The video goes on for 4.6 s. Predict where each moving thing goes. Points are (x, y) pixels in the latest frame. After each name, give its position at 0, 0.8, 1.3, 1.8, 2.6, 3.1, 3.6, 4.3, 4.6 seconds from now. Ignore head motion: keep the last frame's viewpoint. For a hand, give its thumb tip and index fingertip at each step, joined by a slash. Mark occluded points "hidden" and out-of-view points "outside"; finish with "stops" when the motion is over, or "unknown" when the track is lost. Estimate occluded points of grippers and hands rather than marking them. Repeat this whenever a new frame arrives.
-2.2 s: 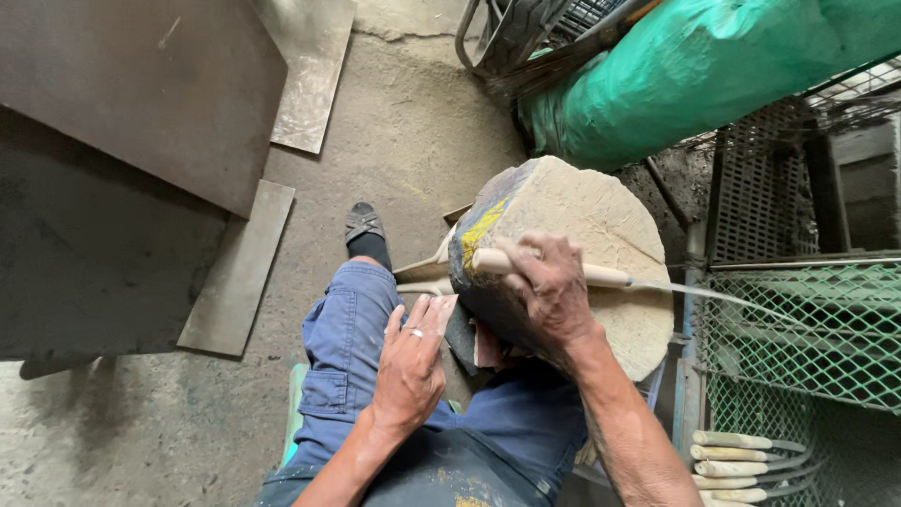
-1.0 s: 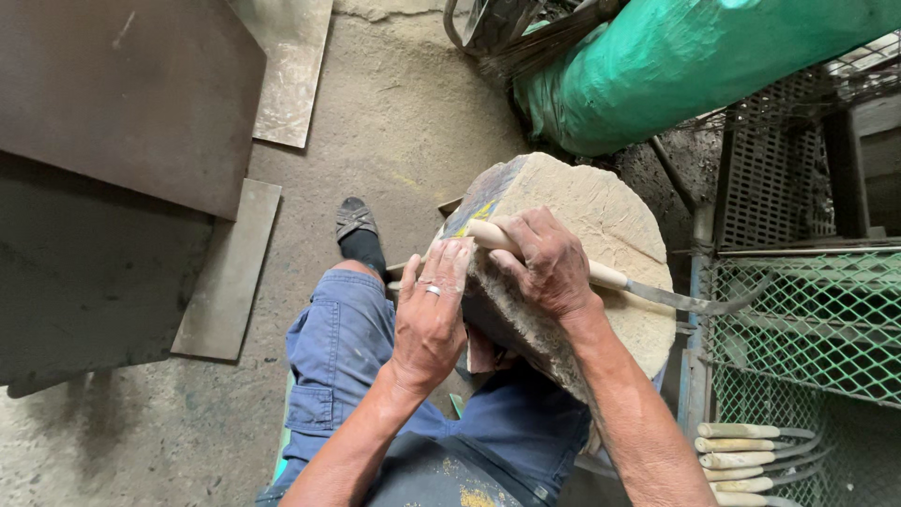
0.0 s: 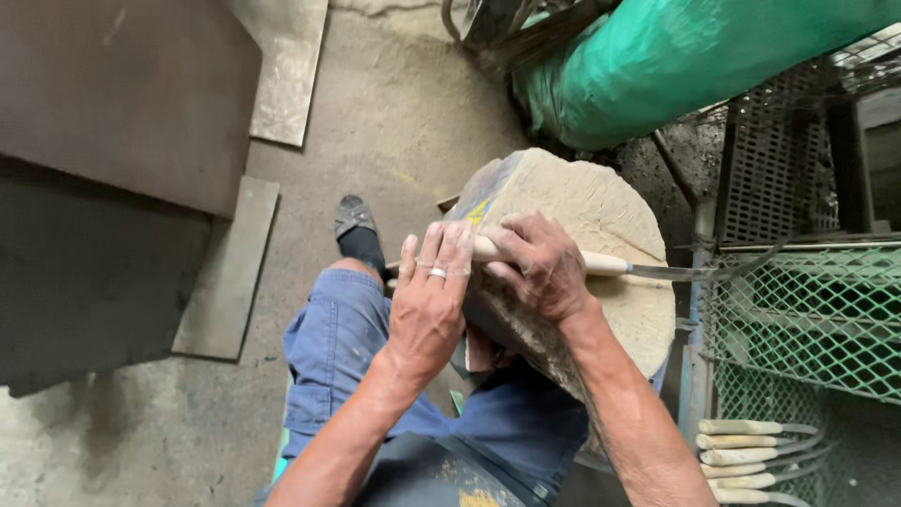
sickle with pale wooden handle: (612, 265) (612, 265) (613, 271) (613, 260) (614, 261) (616, 263) (615, 263) (615, 292) (614, 286)
small piece of sandpaper: (453, 245) (456, 235) (433, 276) (457, 227) hidden hidden (432, 290) hidden hidden
left hand: (451, 286)/(466, 236) (449, 281)/(466, 227) (422, 315)/(434, 258) (449, 268)/(465, 210) (455, 252)/(470, 194) (453, 255)/(470, 202) (426, 326)/(437, 274) (449, 282)/(464, 233) (449, 276)/(471, 222)
right hand: (490, 272)/(486, 233) (490, 265)/(483, 223) (489, 259)/(491, 229) (495, 247)/(493, 202) (494, 244)/(491, 203) (494, 239)/(493, 199) (497, 238)/(496, 196) (494, 263)/(503, 239) (492, 257)/(504, 235)

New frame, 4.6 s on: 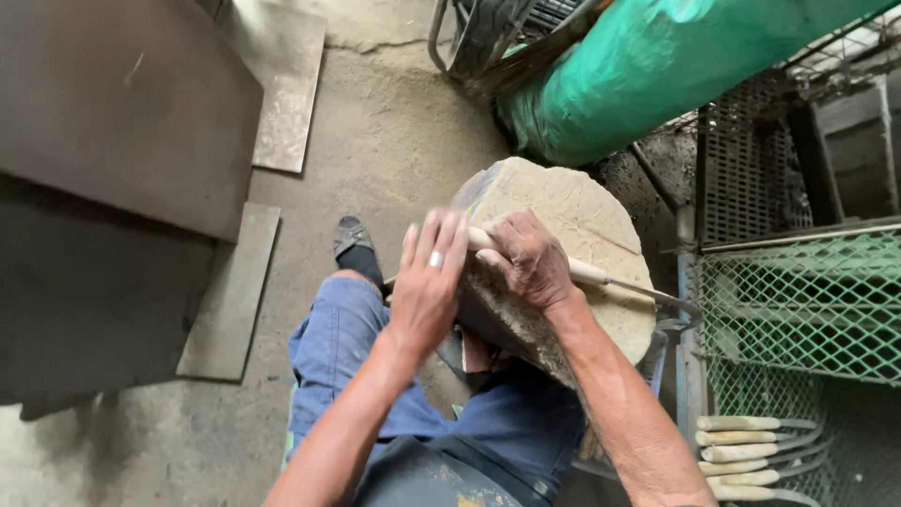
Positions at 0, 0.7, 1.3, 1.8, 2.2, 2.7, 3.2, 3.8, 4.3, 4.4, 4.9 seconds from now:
small piece of sandpaper: hidden hidden hidden (423, 276) (430, 269) (440, 260) (435, 262) (430, 265) (471, 207) stops
left hand: (441, 274)/(459, 221) (436, 279)/(453, 233) (443, 267)/(459, 215) (418, 312)/(421, 263) (442, 259)/(457, 207) (432, 293)/(446, 249) (451, 242)/(463, 195) (420, 299)/(428, 251) (467, 249)/(476, 196) (452, 259)/(470, 209) (460, 247)/(475, 195)

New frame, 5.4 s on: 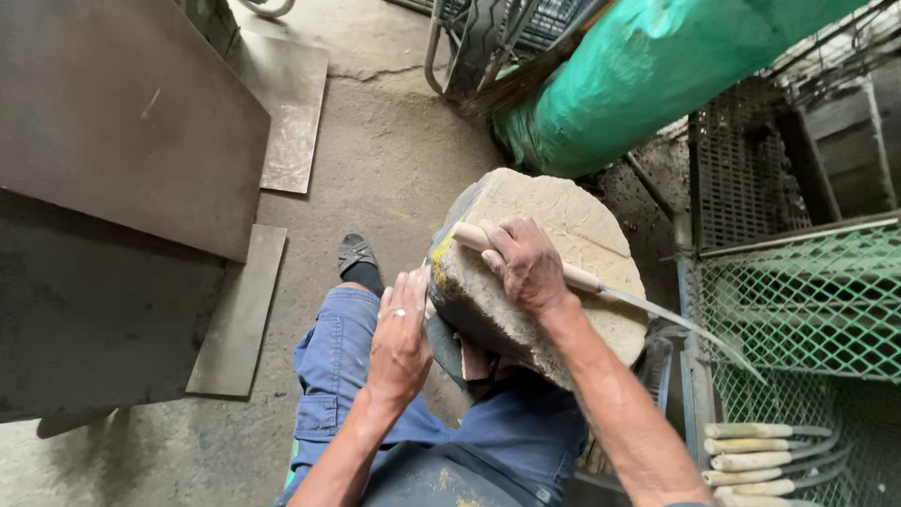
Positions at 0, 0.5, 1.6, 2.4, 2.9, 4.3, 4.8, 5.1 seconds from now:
sickle with pale wooden handle: (590, 282) (590, 281) (585, 294) stops
small piece of sandpaper: (420, 284) (462, 208) (447, 240) (430, 268) (420, 285) (412, 294) (437, 257) (458, 212)
left hand: (412, 321)/(419, 273) (457, 247)/(471, 196) (442, 277)/(452, 228) (445, 267)/(458, 222) (410, 325)/(420, 275) (402, 339)/(410, 287) (428, 296)/(440, 250) (455, 255)/(463, 202)
right hand: (485, 254)/(485, 227) (485, 258)/(485, 227) (479, 279)/(471, 234) (479, 272)/(474, 238) (482, 270)/(482, 238) (475, 274)/(472, 228) (479, 272)/(481, 240) (480, 269)/(485, 242)

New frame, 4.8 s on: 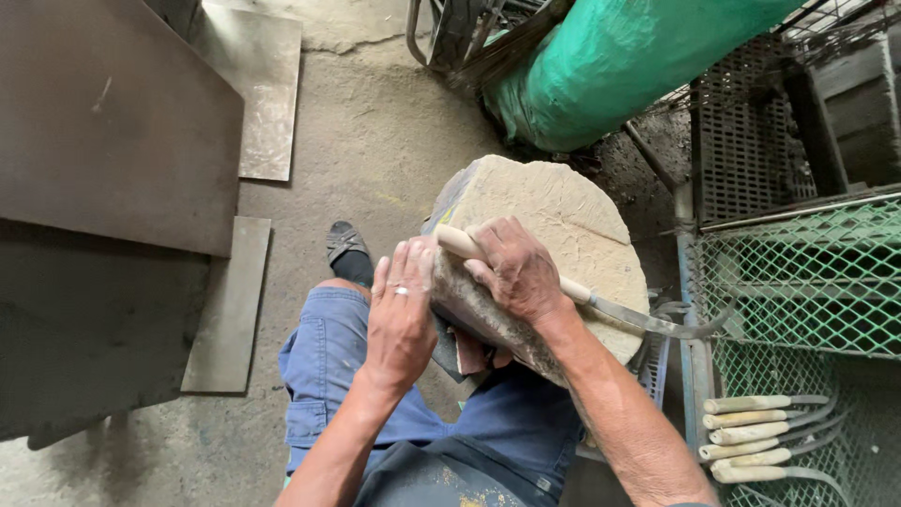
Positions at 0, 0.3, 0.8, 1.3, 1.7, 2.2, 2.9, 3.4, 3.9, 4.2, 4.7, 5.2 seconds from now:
sickle with pale wooden handle: (579, 293) (579, 292) (580, 290) (581, 289) (581, 285) (581, 285) (582, 275) (583, 272) (585, 276) (582, 280) (583, 279) (581, 294)
small piece of sandpaper: (424, 256) (444, 206) (428, 257) (429, 245) (433, 266) (444, 220) (403, 303) (417, 288) (431, 272) hidden hidden hidden
left hand: (416, 297)/(426, 249) (443, 251)/(449, 196) (415, 298)/(425, 252) (422, 284)/(433, 234) (419, 305)/(434, 253) (439, 261)/(448, 215) (394, 348)/(401, 295) (427, 260)/(438, 203) (425, 313)/(431, 263) (416, 277)/(424, 227) (429, 243)/(441, 190) (405, 361)/(413, 306)
right hand: (470, 269)/(470, 235) (471, 265)/(475, 236) (470, 268)/(472, 239) (472, 272)/(474, 244) (467, 266)/(471, 237) (473, 265)/(476, 236) (474, 262)/(471, 235) (472, 260)/(476, 232) (471, 259)/(481, 240) (469, 252)/(477, 225) (471, 250)/(475, 223) (475, 278)/(471, 245)

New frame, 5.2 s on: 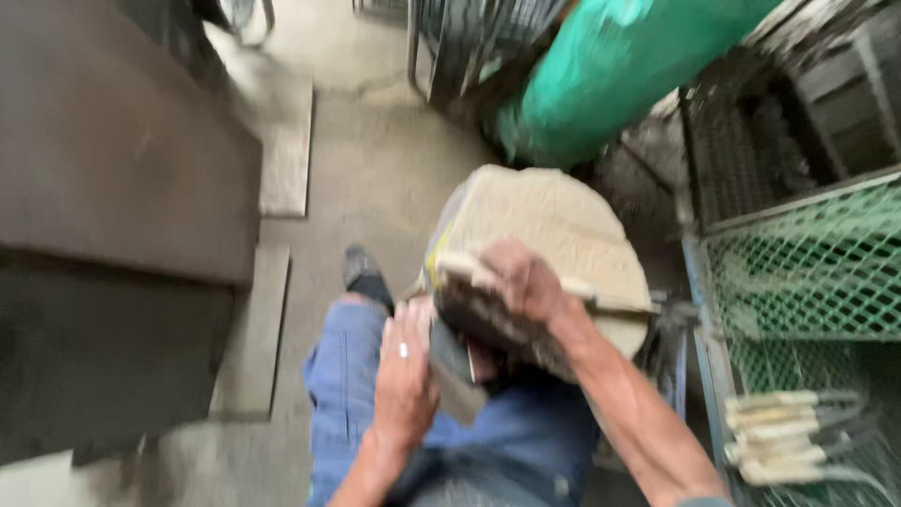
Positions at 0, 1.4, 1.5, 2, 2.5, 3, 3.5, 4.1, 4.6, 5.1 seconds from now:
small piece of sandpaper: hidden (437, 260) (424, 264) (419, 306) (413, 350) (426, 289) (444, 240) (444, 320) (421, 312) (433, 236)
left hand: (418, 362)/(422, 307) (430, 293)/(442, 249) (422, 297)/(428, 254) (422, 286)/(440, 231) (401, 386)/(416, 334) (418, 323)/(429, 276) (436, 286)/(448, 232) (431, 347)/(451, 296) (414, 354)/(424, 303) (424, 267)/(435, 218)
right hand: (480, 282)/(474, 251) (469, 266)/(479, 247) (470, 264)/(479, 246) (468, 269)/(474, 247) (478, 293)/(472, 271) (478, 284)/(475, 240) (480, 285)/(478, 257) (479, 283)/(482, 265) (483, 282)/(472, 252) (477, 292)/(466, 253)

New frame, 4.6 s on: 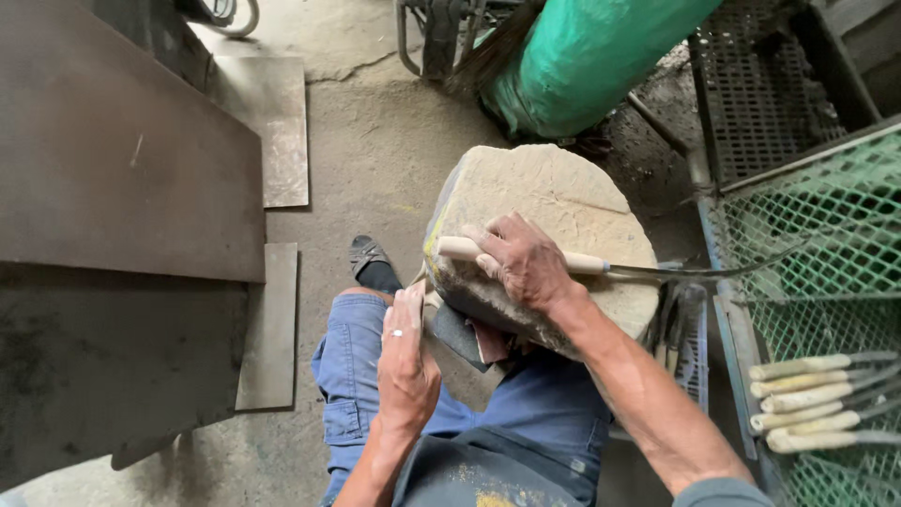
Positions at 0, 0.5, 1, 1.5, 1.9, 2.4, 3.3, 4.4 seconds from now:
small piece of sandpaper: (417, 299) (426, 219) (425, 229) (412, 265) hidden hidden (435, 277) (385, 244)
left hand: (414, 341)/(418, 289) (419, 251)/(426, 200) (417, 267)/(427, 215) (410, 303)/(410, 254) (440, 278)/(445, 229) (439, 336)/(456, 282) (435, 317)/(438, 270) (407, 288)/(412, 236)

